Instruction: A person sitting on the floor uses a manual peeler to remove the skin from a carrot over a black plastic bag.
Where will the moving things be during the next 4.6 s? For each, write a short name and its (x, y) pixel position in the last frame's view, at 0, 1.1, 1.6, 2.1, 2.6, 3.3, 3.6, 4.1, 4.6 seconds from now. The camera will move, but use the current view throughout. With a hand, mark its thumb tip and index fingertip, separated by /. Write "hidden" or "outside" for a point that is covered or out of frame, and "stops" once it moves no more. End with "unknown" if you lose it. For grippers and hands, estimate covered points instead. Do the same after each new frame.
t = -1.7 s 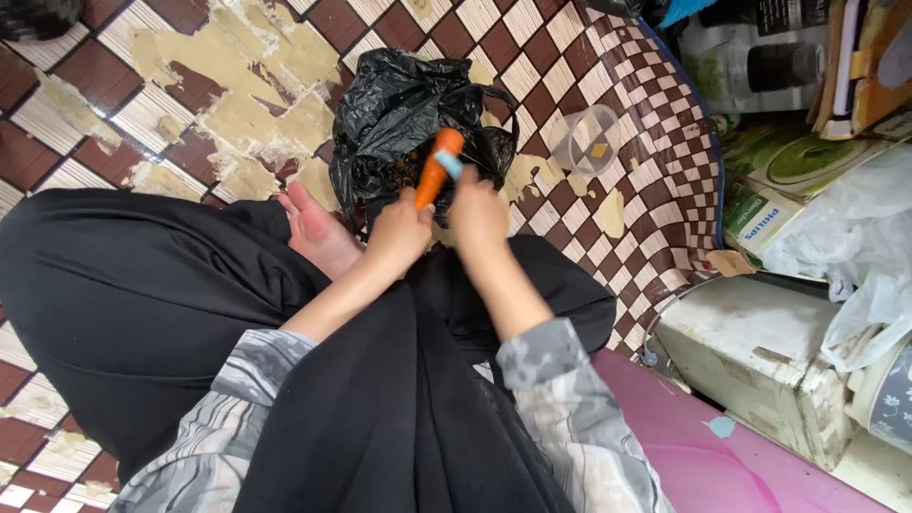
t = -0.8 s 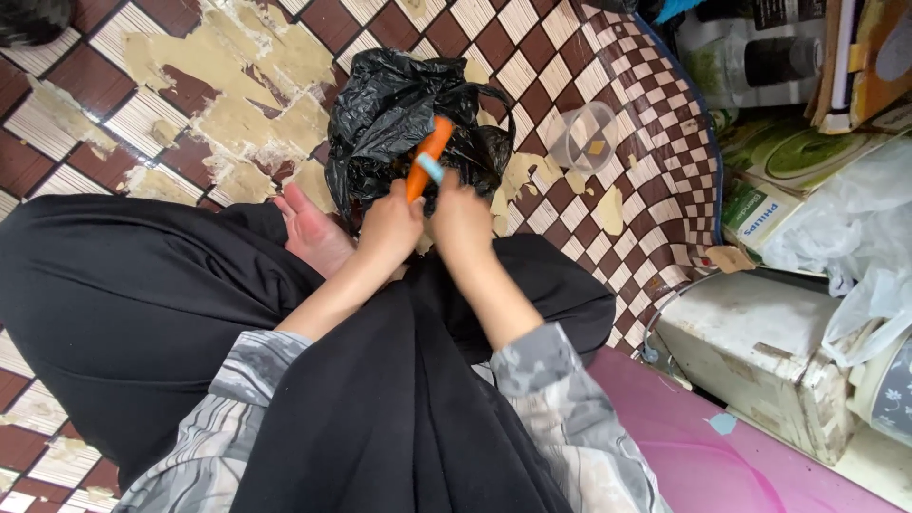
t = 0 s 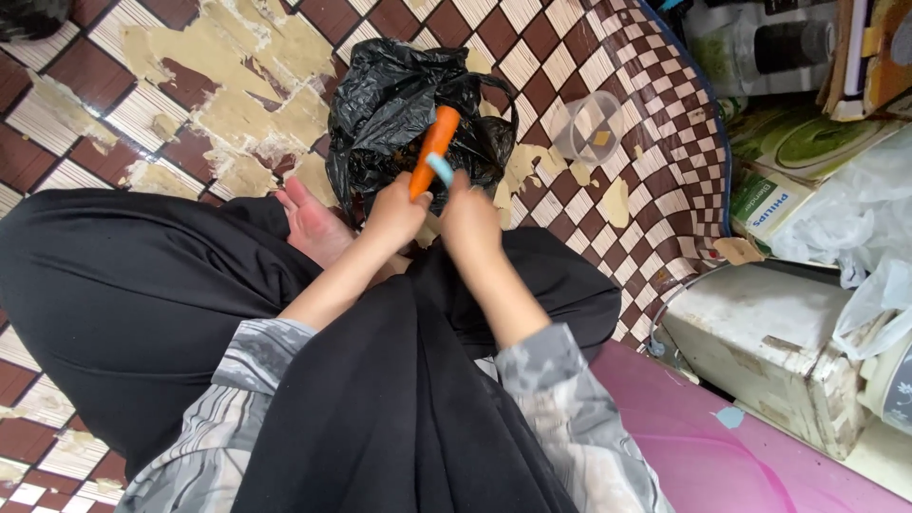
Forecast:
light blue peeler: (442, 170) (453, 163) (430, 181) (440, 181) (470, 128) (424, 176) (428, 177) (435, 168) (434, 165)
left hand: (429, 197)/(419, 185) (441, 212)/(438, 188) (435, 210)/(434, 187) (427, 205)/(411, 182) (430, 206)/(417, 182) (414, 199)/(403, 170) (423, 197)/(407, 170) stops
right hand: (458, 200)/(462, 183) (463, 191)/(466, 183) (446, 213)/(450, 192) (452, 209)/(456, 199) (483, 156)/(491, 138) (442, 213)/(447, 187) (439, 208)/(450, 188) (451, 200)/(456, 181) (451, 194)/(454, 173)

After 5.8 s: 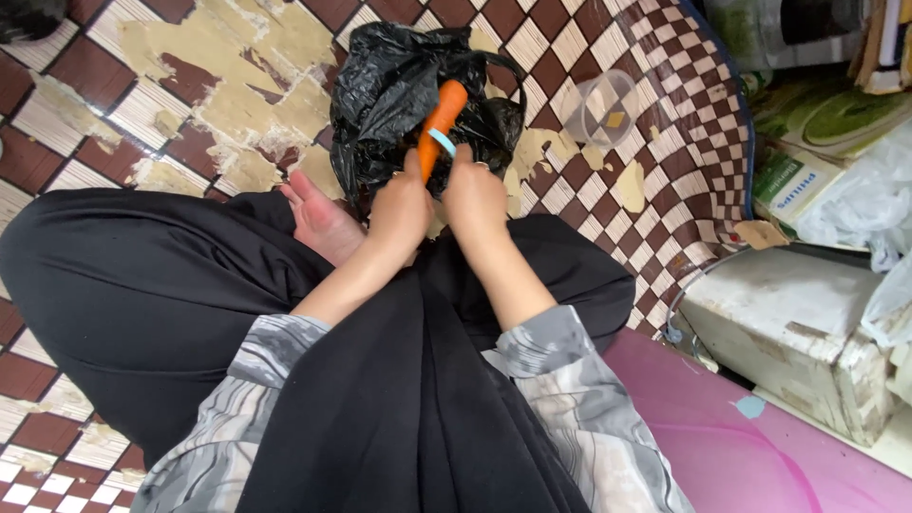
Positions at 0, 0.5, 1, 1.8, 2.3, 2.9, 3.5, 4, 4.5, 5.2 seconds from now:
light blue peeler: (445, 143) (434, 163) (436, 162) (432, 150) (428, 170) (475, 117) (451, 138) (458, 130) (467, 117) (458, 132)
right hand: (461, 181)/(466, 152) (452, 205)/(458, 176) (453, 200)/(460, 173) (443, 193)/(454, 163) (443, 212)/(450, 181) (491, 150)/(497, 126) (469, 175)/(472, 149) (479, 161)/(481, 140) (485, 150)/(489, 127) (477, 162)/(481, 140)

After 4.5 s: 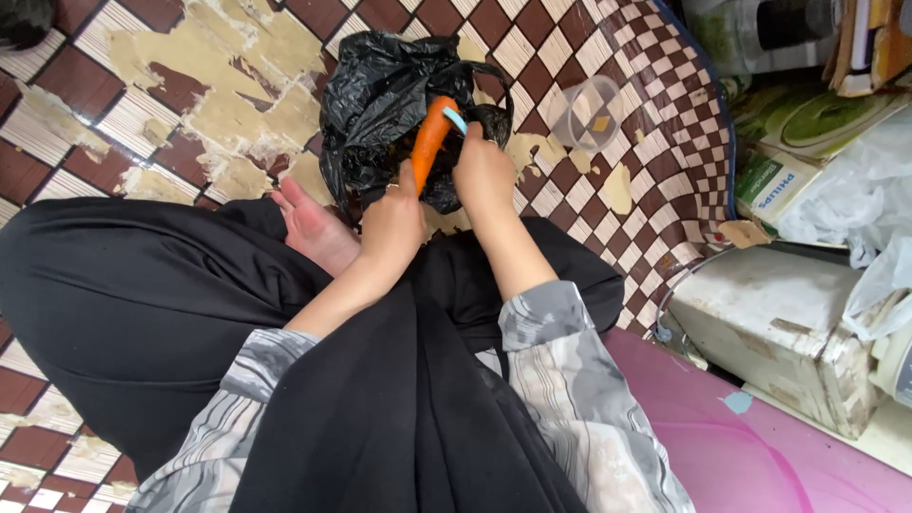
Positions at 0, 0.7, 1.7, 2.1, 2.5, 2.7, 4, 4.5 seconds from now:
light blue peeler: (456, 121) (447, 136) (440, 156) (477, 131) (446, 139) (462, 124) (462, 104) (462, 109)
left hand: (410, 203)/(402, 162) (406, 199)/(402, 157) (409, 190)/(398, 160) (419, 186)/(410, 176) (423, 189)/(411, 173) (423, 188)/(412, 174) (416, 175)/(410, 172) (418, 173)/(417, 172)
right hand: (474, 153)/(478, 130) (467, 165)/(471, 143) (452, 186)/(455, 171) (481, 155)/(480, 147) (462, 171)/(468, 153) (474, 158)/(480, 135) (476, 138)/(480, 116) (473, 144)/(478, 124)

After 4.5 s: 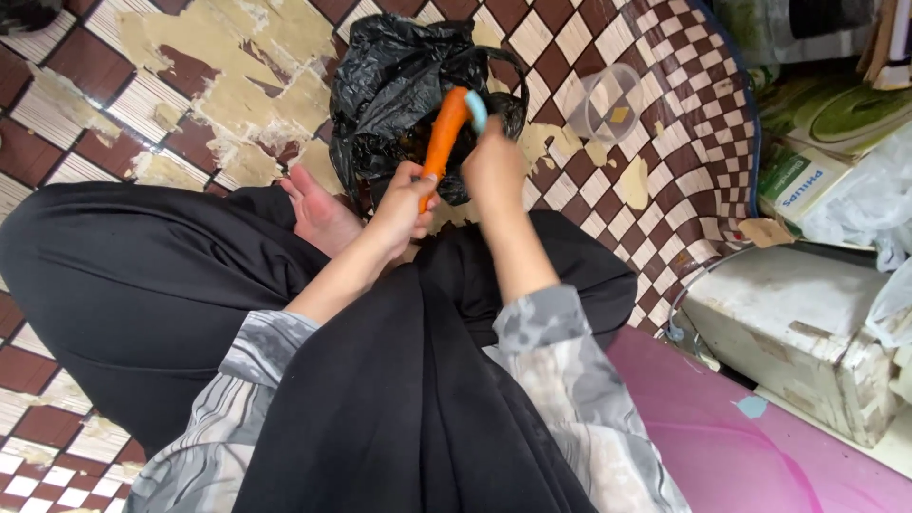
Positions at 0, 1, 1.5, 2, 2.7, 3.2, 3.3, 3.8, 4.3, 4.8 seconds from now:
light blue peeler: (477, 110) (453, 150) (457, 152) (484, 137) (468, 123) (441, 153) (461, 133) (435, 153) (437, 145) (446, 149)
left hand: (430, 175)/(429, 173) (424, 171)/(423, 169) (429, 172)/(426, 164) (427, 177)/(412, 165) (431, 194)/(414, 175) (427, 189)/(408, 169) (429, 188)/(411, 167) (424, 184)/(407, 165) stops
right hand: (487, 145)/(494, 124) (466, 184)/(471, 168) (476, 182)/(475, 159) (492, 160)/(493, 149) (480, 160)/(485, 139) (457, 189)/(462, 165) (476, 169)/(481, 147) (451, 193)/(456, 164) (454, 182)/(460, 154) (458, 189)/(465, 161)

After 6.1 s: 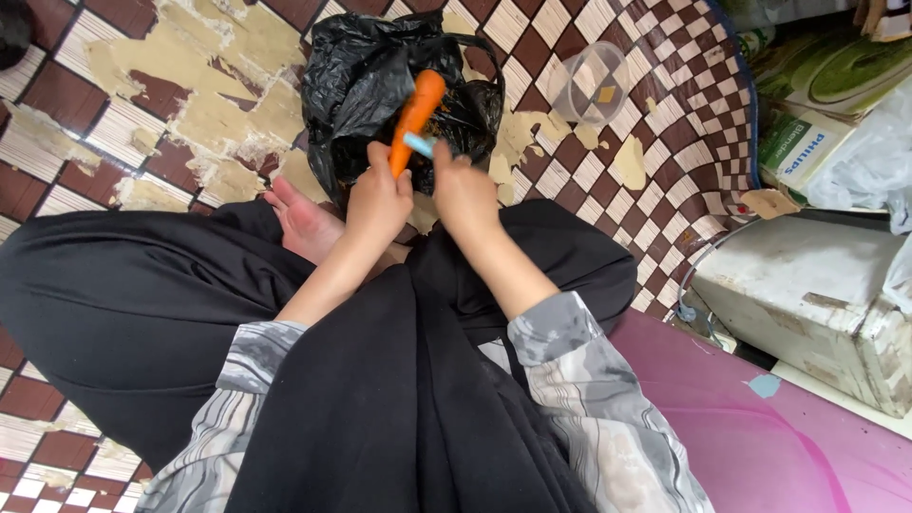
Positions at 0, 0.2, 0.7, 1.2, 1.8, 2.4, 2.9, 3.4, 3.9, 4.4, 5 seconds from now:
orange carrot: (413, 123) (408, 125) (430, 142) (417, 127) (417, 127) (417, 125) (415, 123) (409, 124) (423, 127) (420, 122) (411, 125)
light blue peeler: (419, 145) (438, 147) (480, 117) (437, 138) (443, 111) (442, 127) (435, 117) (409, 160) (447, 126) (446, 102) (409, 145)
left hand: (403, 174)/(387, 155) (402, 166)/(382, 154) (419, 189)/(408, 173) (407, 178)/(399, 161) (411, 178)/(400, 160) (408, 177)/(391, 154) (404, 174)/(391, 156) (397, 171)/(382, 148) (405, 191)/(394, 154) (399, 187)/(391, 149) (391, 179)/(383, 153)
right hand: (451, 171)/(443, 144) (462, 177)/(461, 155) (485, 142)/(488, 130) (452, 170)/(455, 156) (458, 150)/(464, 122) (456, 165)/(463, 137) (452, 156)/(461, 128) (428, 195)/(430, 168) (463, 162)/(468, 136) (458, 139)/(465, 118) (435, 178)/(436, 152)

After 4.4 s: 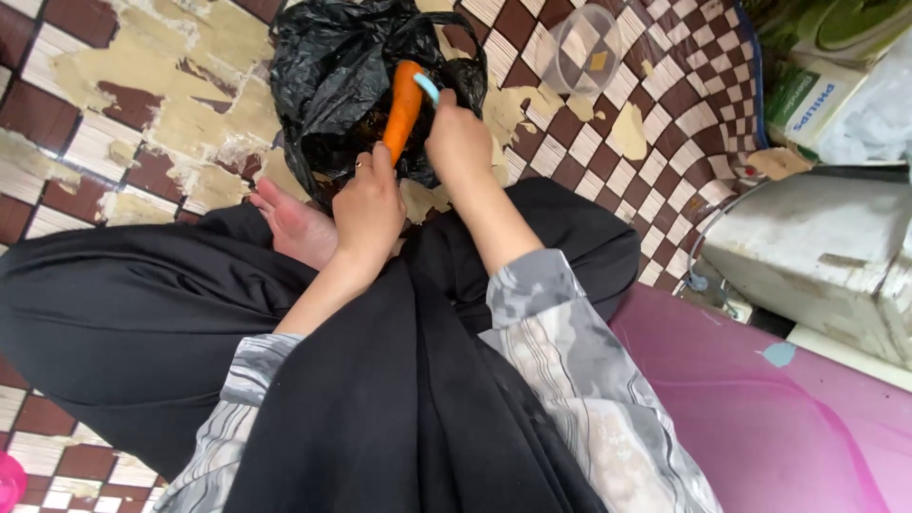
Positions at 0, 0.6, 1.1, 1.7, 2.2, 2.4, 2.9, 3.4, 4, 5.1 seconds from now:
orange carrot: (402, 113) (393, 116) (397, 112) (394, 120) (394, 120) (395, 120) (390, 122) (374, 125) (393, 124) (396, 132)
light blue peeler: (428, 88) (394, 137) (421, 96) (390, 123) (410, 129) (414, 100) (412, 115) (396, 134) (423, 95) (429, 92)
left hand: (388, 182)/(374, 143) (379, 174)/(367, 148) (382, 177)/(368, 142) (375, 177)/(368, 153) (377, 174)/(371, 155) (384, 171)/(376, 153) (387, 174)/(374, 155) (373, 170)/(359, 159) (390, 172)/(378, 160) (393, 185)/(381, 166)
right hand: (444, 126)/(450, 103) (423, 169)/(422, 141) (444, 125)/(450, 103) (433, 166)/(428, 140) (440, 155)/(436, 131) (442, 132)/(441, 110) (435, 154)/(436, 124) (414, 165)/(417, 144) (439, 126)/(442, 107) (450, 127)/(453, 97)

